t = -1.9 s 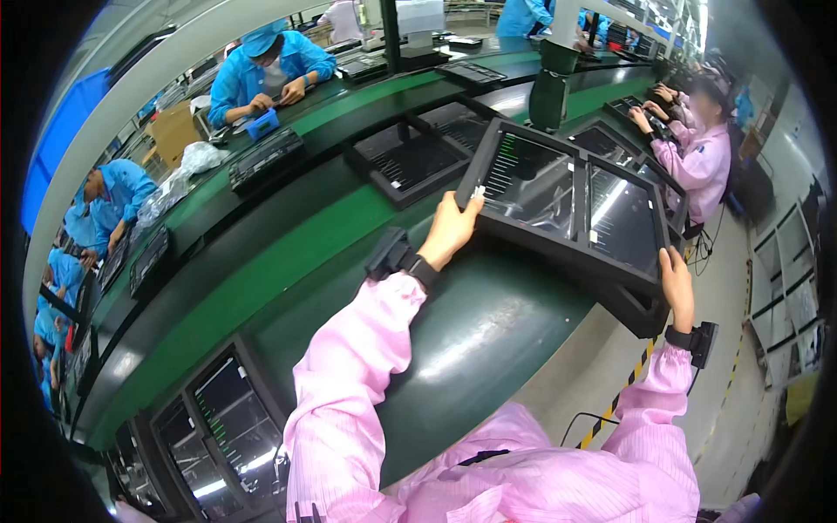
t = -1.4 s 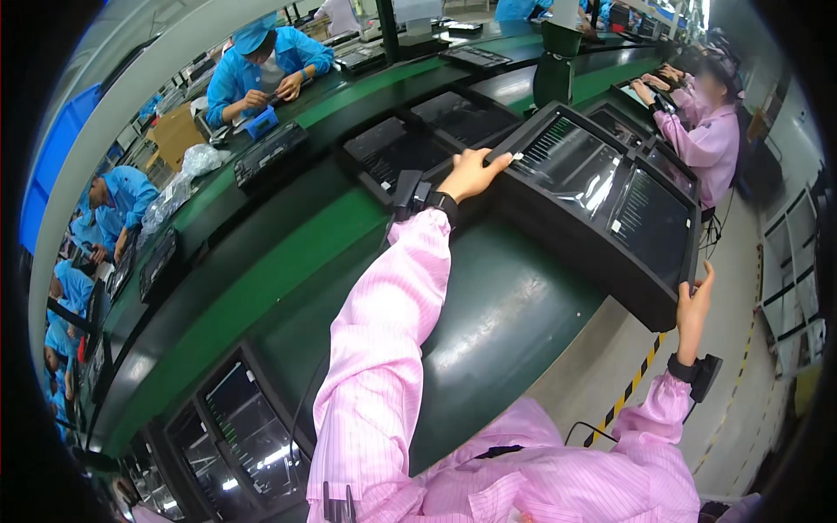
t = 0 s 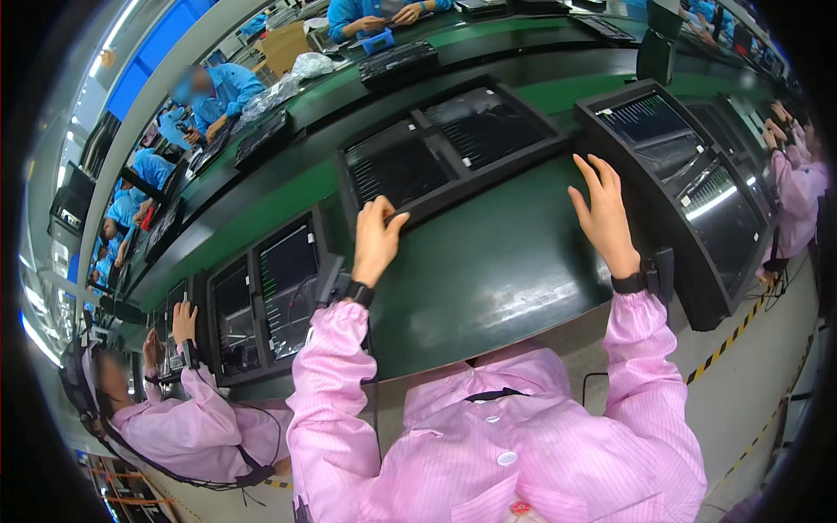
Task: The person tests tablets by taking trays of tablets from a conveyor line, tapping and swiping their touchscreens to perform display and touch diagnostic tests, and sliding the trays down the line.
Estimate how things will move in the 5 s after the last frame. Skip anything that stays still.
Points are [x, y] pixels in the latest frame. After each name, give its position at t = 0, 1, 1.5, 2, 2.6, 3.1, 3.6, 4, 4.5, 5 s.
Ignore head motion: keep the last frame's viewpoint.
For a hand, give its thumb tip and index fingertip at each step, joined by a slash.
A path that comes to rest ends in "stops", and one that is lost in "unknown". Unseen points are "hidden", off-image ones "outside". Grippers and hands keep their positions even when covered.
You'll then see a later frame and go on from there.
black foam tray with two tablets: [442, 146] [456, 247] stops
left hand: [404, 215]/[388, 217] [396, 303]/[371, 261] [384, 295]/[362, 256] [374, 251]/[346, 224] [390, 245]/[369, 220] [436, 227]/[421, 195] [448, 251]/[427, 217] [463, 318]/[447, 271] [470, 360]/[469, 309] [397, 384]/[384, 342]
right hand: [574, 190]/[577, 154] [574, 265]/[565, 237] [529, 236]/[514, 205] [490, 203]/[485, 178] [485, 199]/[479, 179] [538, 178]/[535, 160] [558, 201]/[551, 186] [587, 257]/[576, 239] [570, 305]/[558, 278] [532, 323]/[514, 295]

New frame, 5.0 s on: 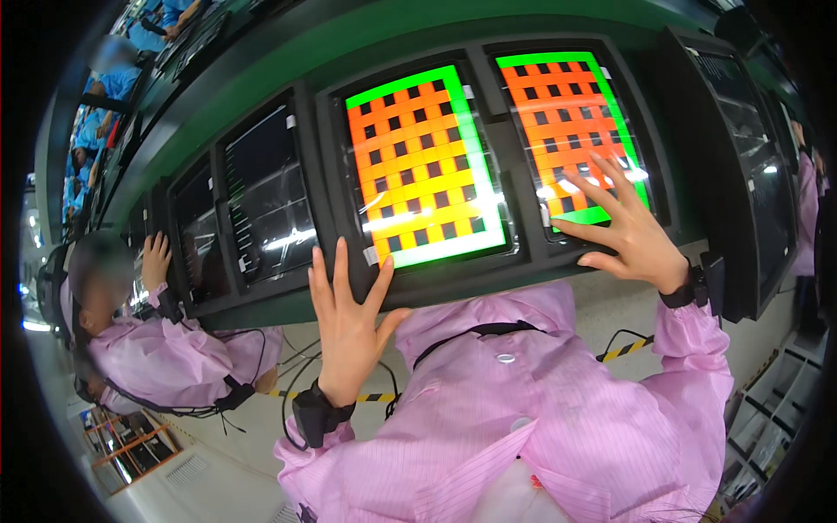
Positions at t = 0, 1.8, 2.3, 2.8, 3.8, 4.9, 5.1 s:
left hand: [405, 313]/[391, 263] [410, 164]/[380, 122] [469, 170]/[450, 121] [489, 212]/[463, 157] [468, 259]/[448, 210] [433, 290]/[406, 234] [413, 133]/[388, 93]
right hand: [577, 263]/[561, 223] [547, 138]/[539, 97] [588, 142]/[595, 103] [611, 155]/[624, 122] [612, 203]/[616, 170] [599, 239]/[593, 201] [563, 98]/[554, 68]

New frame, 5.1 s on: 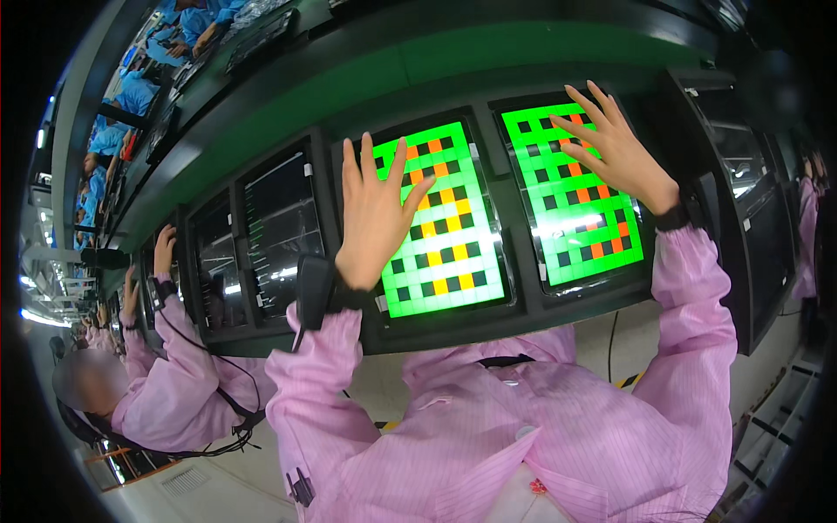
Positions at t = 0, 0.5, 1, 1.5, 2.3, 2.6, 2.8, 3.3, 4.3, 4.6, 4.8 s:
left hand: [425, 189]/[402, 149] [446, 305]/[435, 255] [440, 174]/[429, 133] [464, 316]/[474, 266] [442, 197]/[420, 156] [423, 180]/[403, 142] [417, 195]/[387, 153] [397, 251]/[377, 206] [431, 274]/[427, 194] [418, 214]/[425, 179] [382, 221]/[376, 181]
right hand: [567, 153]/[559, 122] [608, 284]/[601, 248] [593, 146]/[580, 122] [628, 274]/[618, 246] [632, 243]/[622, 207] [626, 227]/[614, 192] [603, 208]/[594, 174] [602, 201]/[592, 169] [588, 220]/[579, 154] [597, 216]/[588, 167] [595, 232]/[583, 192]

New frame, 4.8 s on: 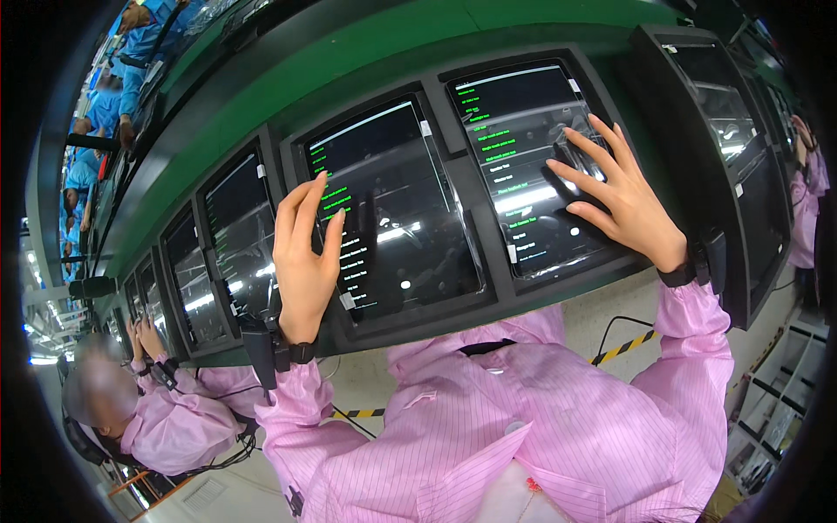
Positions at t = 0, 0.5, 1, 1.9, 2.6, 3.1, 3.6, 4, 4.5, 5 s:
left hand: [337, 215]/[324, 175] [324, 236]/[292, 218] [322, 231]/[279, 213] [325, 238]/[285, 212] [354, 241]/[291, 222] [355, 242]/[297, 221] [356, 244]/[298, 223] [350, 250]/[302, 229] [363, 296]/[322, 256] [342, 293]/[320, 260]
right hand: [571, 205]/[553, 162] [577, 197]/[556, 157] [586, 170]/[592, 107] [576, 180]/[604, 93] [586, 165]/[615, 97] [580, 244]/[572, 194] [548, 294]/[534, 249] [554, 285]/[539, 237] [623, 176]/[626, 135] [632, 143]/[628, 137]

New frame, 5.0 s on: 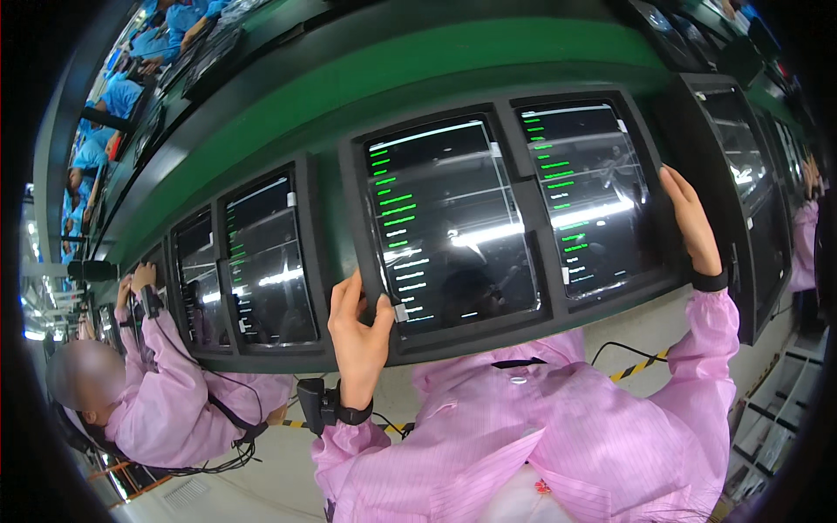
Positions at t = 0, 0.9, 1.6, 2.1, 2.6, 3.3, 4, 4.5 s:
black foam tray with two tablets: [527, 209] [421, 233] [440, 191] stops
black foam tray with two tablets: hidden hidden [716, 47] [716, 47] [704, 37] [666, 47] [700, 178] [694, 181]
left hand: [384, 299]/[362, 263] [249, 341]/[222, 315] [207, 214]/[188, 191] [682, 63]/[660, 52] [672, 45]/[653, 38] [589, 81]/[564, 81] [674, 246]/[667, 206] [655, 210]/[638, 160]
right hand: [663, 173]/[656, 168] [597, 124]/[566, 122] [555, 178]/[531, 152] [688, 99]/[679, 85] [687, 105]/[679, 90] [704, 102]/[709, 84] [721, 257]/[726, 231] [727, 178]/[726, 147]

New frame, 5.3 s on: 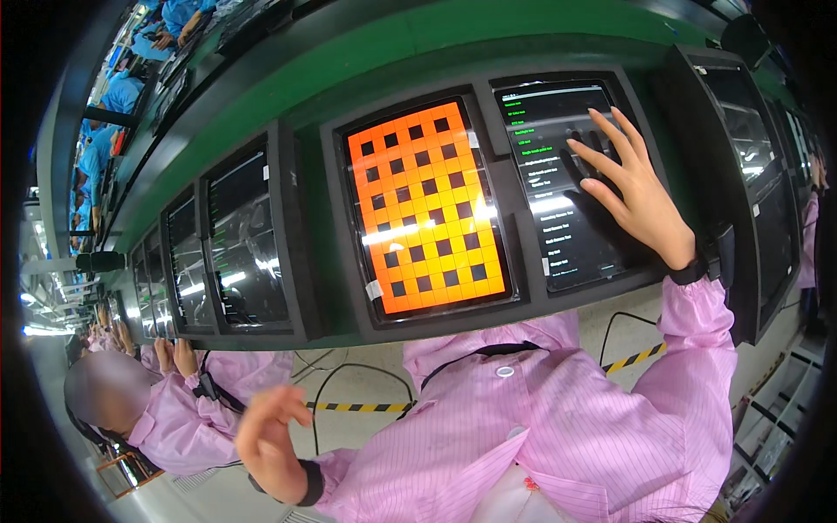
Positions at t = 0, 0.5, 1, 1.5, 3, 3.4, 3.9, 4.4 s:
left hand: [272, 427]/[279, 367] [390, 161]/[345, 133] [420, 160]/[382, 125] [473, 151]/[445, 110] [499, 323]/[504, 271] [458, 332]/[466, 290] [397, 316]/[388, 281] [376, 190]/[355, 166]
right hand: [589, 181]/[574, 144] [524, 132]/[519, 98] [553, 124]/[547, 95] [607, 118]/[605, 92] [626, 286]/[621, 255] [576, 312]/[564, 275] [582, 280]/[566, 240] [552, 154]/[534, 130]

